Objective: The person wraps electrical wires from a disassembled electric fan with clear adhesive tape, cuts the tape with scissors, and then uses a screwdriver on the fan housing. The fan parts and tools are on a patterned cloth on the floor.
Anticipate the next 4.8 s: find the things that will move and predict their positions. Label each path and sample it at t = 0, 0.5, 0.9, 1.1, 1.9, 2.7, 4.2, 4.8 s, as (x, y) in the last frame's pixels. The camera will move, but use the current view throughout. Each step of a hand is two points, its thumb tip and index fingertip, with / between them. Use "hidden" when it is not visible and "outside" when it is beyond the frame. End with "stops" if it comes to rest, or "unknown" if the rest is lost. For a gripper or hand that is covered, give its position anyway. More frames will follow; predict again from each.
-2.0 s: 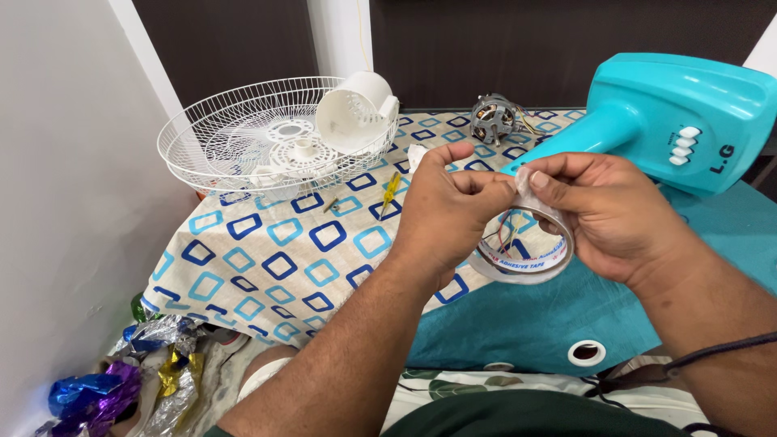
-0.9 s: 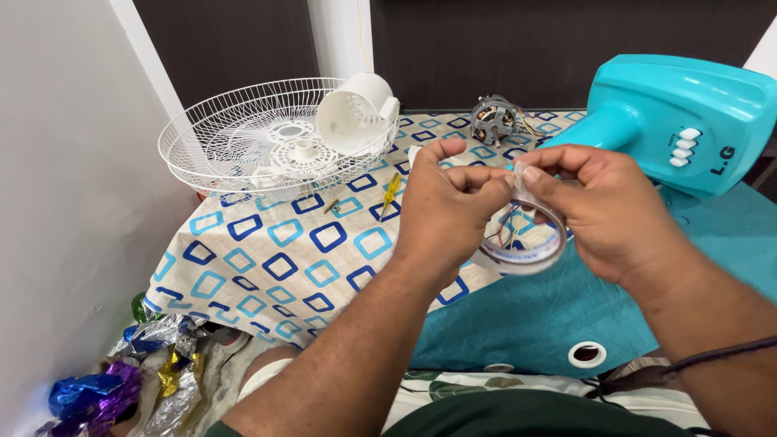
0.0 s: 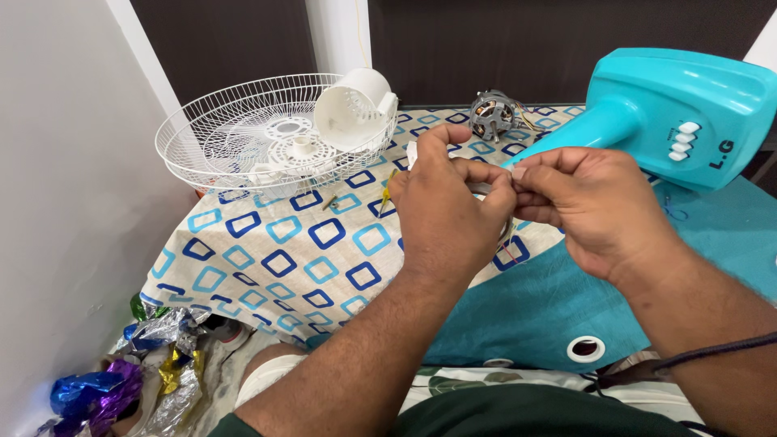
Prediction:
roll of clear tape: (495, 216) (492, 209) (491, 202) (492, 203) (495, 219) (505, 244) (494, 196) (492, 212)
left hand: (504, 179)/(465, 134) (508, 179)/(471, 138) (504, 177)/(472, 140) (503, 176)/(467, 114) (519, 181)/(502, 170) (520, 184)/(513, 189) (506, 197)/(497, 201) (518, 201)/(489, 210)
right hand: (528, 166)/(516, 175) (529, 167)/(531, 156) (534, 164)/(533, 157) (538, 160)/(545, 153) (541, 160)/(545, 147) (540, 168)/(558, 147) (586, 147)/(561, 167) (618, 213)/(619, 198)

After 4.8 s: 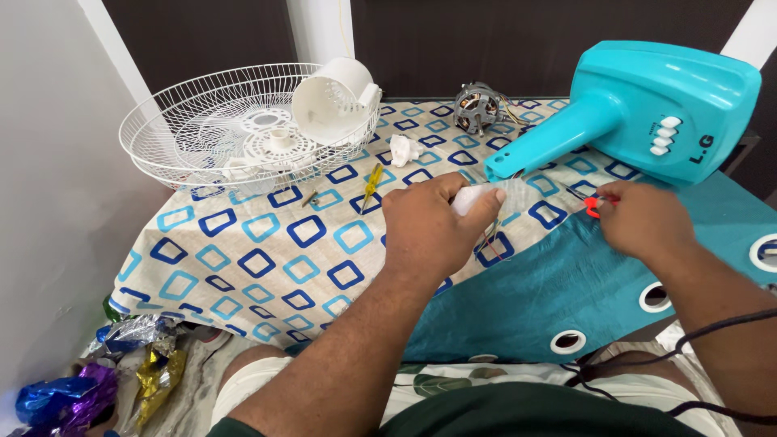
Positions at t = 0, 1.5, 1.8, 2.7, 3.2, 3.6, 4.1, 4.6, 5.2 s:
roll of clear tape: (476, 206) (450, 200) (432, 192) (452, 219) (430, 221) (371, 202) (383, 176) (459, 117) (451, 127)
red-handled scissors: (590, 204) (534, 174) (585, 140) (600, 147) (659, 153) (698, 163) (716, 163) (599, 164) (582, 176)
strip of clear tape: hidden hidden (527, 155) (530, 164) (552, 165) (571, 161) (695, 133) (542, 200) (542, 229)
left hand: (502, 195)/(473, 204) (490, 199)/(443, 192) (459, 187)/(438, 203) (464, 200)/(450, 171) (415, 189)/(421, 166) (333, 180)/(340, 169) (346, 165)/(351, 137) (445, 146)/(456, 132) (435, 145)/(440, 141)
right hand: (599, 205)/(599, 191) (508, 186)/(513, 184) (555, 150)/(565, 150) (581, 151)/(575, 151) (643, 154)/(636, 155) (685, 167)/(679, 167) (696, 162)/(692, 167) (575, 177)/(583, 169) (563, 192)/(566, 186)

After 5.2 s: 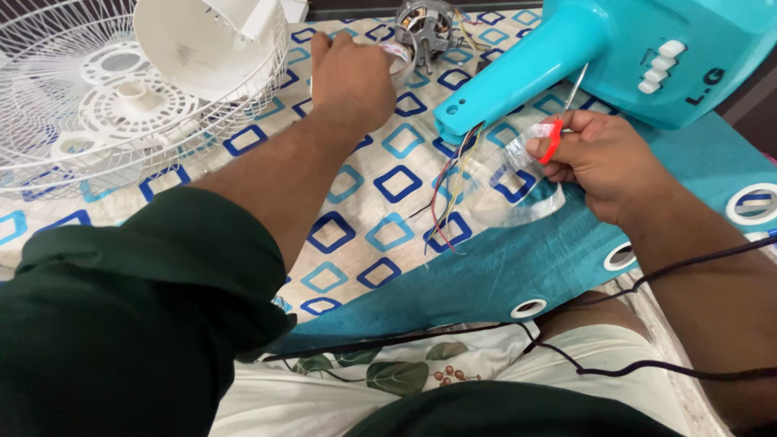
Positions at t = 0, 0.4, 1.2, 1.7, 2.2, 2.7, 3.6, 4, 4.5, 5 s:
roll of clear tape: (391, 61) (362, 100) stops
red-handled scissors: (560, 121) (563, 121) (459, 178) (429, 211) (419, 221) (418, 221) (418, 216) (429, 207) stops
strip of clear tape: (510, 188) (503, 188) (409, 164) (399, 199) (390, 192) (394, 205) (394, 197) (408, 205) (413, 211) (414, 211)
left hand: (378, 83)/(385, 76) (473, 114)/(462, 99) (405, 142)/(411, 153) (378, 139)/(373, 155) (363, 132)/(354, 146) (372, 132)/(362, 145) (373, 134)/(365, 146) (385, 137)/(382, 158) (392, 143)/(390, 163) (403, 149)/(403, 170)
right hand: (535, 142)/(539, 133) (539, 142)/(540, 136) (453, 195)/(435, 194) (411, 214)/(414, 240) (415, 242)/(412, 253) (409, 227)/(408, 251) (401, 228)/(407, 251) (407, 212)/(415, 239) (407, 215)/(416, 241) (409, 217)/(411, 232)

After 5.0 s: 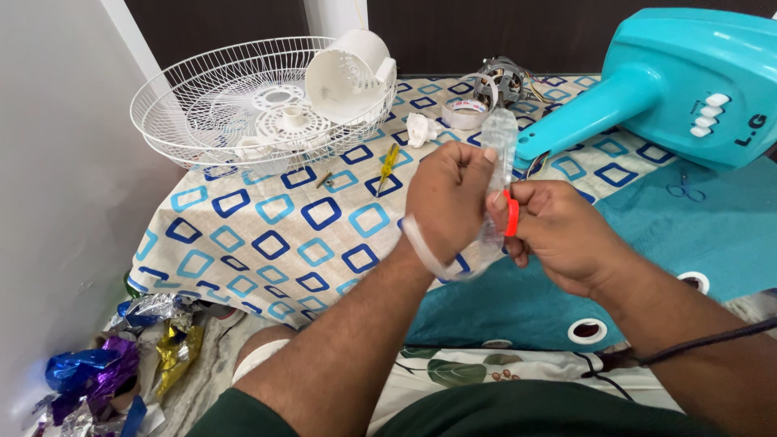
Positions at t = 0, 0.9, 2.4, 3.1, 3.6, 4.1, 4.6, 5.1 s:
red-handled scissors: (509, 198) (511, 197) (508, 245) (515, 183) (533, 182) (535, 185) (501, 228) (496, 223)
strip of clear tape: (493, 200) (476, 213) (461, 230) (489, 220) (490, 206) (482, 203) (465, 179) (465, 177)
left hand: (491, 150)/(486, 170) (496, 169)/(501, 183) (477, 172)/(483, 219) (482, 153)/(486, 167) (436, 155)/(496, 167) (479, 166)/(482, 179) (461, 154)/(456, 158) (460, 138)/(446, 161)
right hand: (488, 206)/(486, 222) (498, 202)/(494, 221) (496, 293)/(488, 212) (492, 209)/(487, 206) (507, 203)/(499, 190) (508, 197)/(509, 205) (492, 220)/(482, 257) (475, 232)/(480, 260)

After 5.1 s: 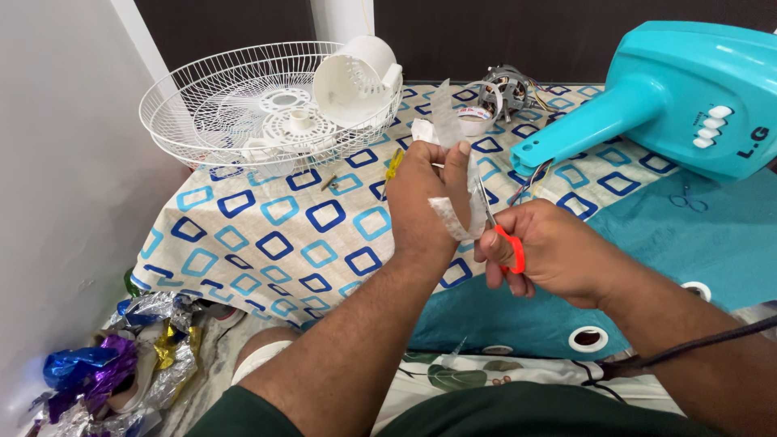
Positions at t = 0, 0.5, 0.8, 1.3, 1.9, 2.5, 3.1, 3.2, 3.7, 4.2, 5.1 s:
red-handled scissors: (498, 227) (503, 230) (500, 230) (506, 227) (510, 217) (514, 212) (525, 210) (523, 209) (511, 208) (516, 209) (525, 230)
strip of clear tape: (469, 182) (469, 159) (469, 168) (479, 149) (481, 154) (491, 150) (504, 153) (502, 157) (495, 150) (492, 148) (497, 170)
left hand: (464, 144)/(450, 166) (469, 155)/(457, 167) (461, 156)/(467, 170) (470, 143)/(477, 179) (478, 163)/(483, 182) (491, 173)/(499, 178) (513, 167)/(505, 197) (510, 169)/(499, 201) (473, 143)/(499, 171) (433, 143)/(468, 150) (478, 164)/(492, 168)
right hand: (477, 236)/(482, 264) (477, 237)/(489, 265) (469, 248)/(484, 263) (469, 239)/(492, 259) (487, 219)/(495, 251) (495, 209)/(491, 241) (512, 196)/(506, 236) (507, 203)/(508, 243) (488, 215)/(491, 235) (511, 217)/(504, 241) (491, 229)/(495, 240)

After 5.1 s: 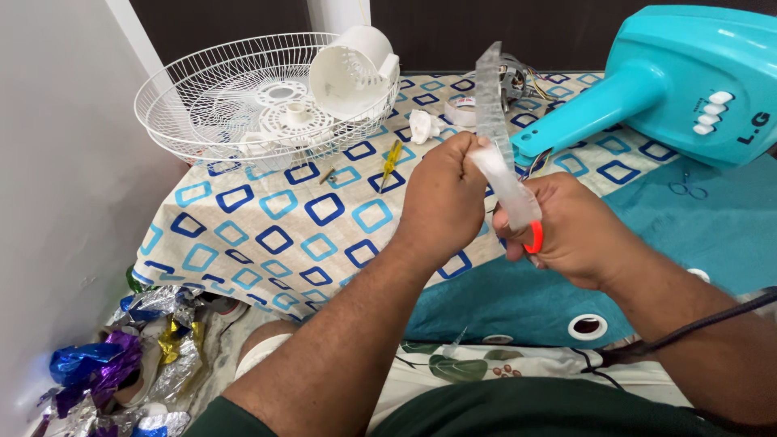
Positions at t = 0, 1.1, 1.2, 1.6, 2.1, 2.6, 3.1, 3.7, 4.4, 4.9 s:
red-handled scissors: (526, 218) (526, 201) (524, 197) (526, 194) (522, 194) (521, 201) (523, 196) (524, 198) (524, 197) (531, 198)
strip of clear tape: (497, 158) (503, 148) (503, 174) (508, 178) (498, 174) (498, 177) (506, 184) (506, 185) (506, 188) (495, 221)
left hand: (478, 151)/(492, 155) (501, 178)/(519, 197) (501, 180)/(515, 191) (518, 172)/(511, 202) (498, 159)/(477, 177) (489, 129)/(484, 160) (503, 133)/(495, 163) (503, 143)/(498, 172) (509, 150)/(506, 185) (515, 171)/(514, 202)
right hand: (492, 219)/(495, 230) (503, 199)/(498, 224) (498, 200)/(498, 223) (510, 188)/(501, 222) (500, 197)/(504, 221) (501, 211)/(505, 225) (506, 199)/(497, 224) (507, 201)/(501, 227) (510, 195)/(503, 219) (518, 188)/(509, 216)

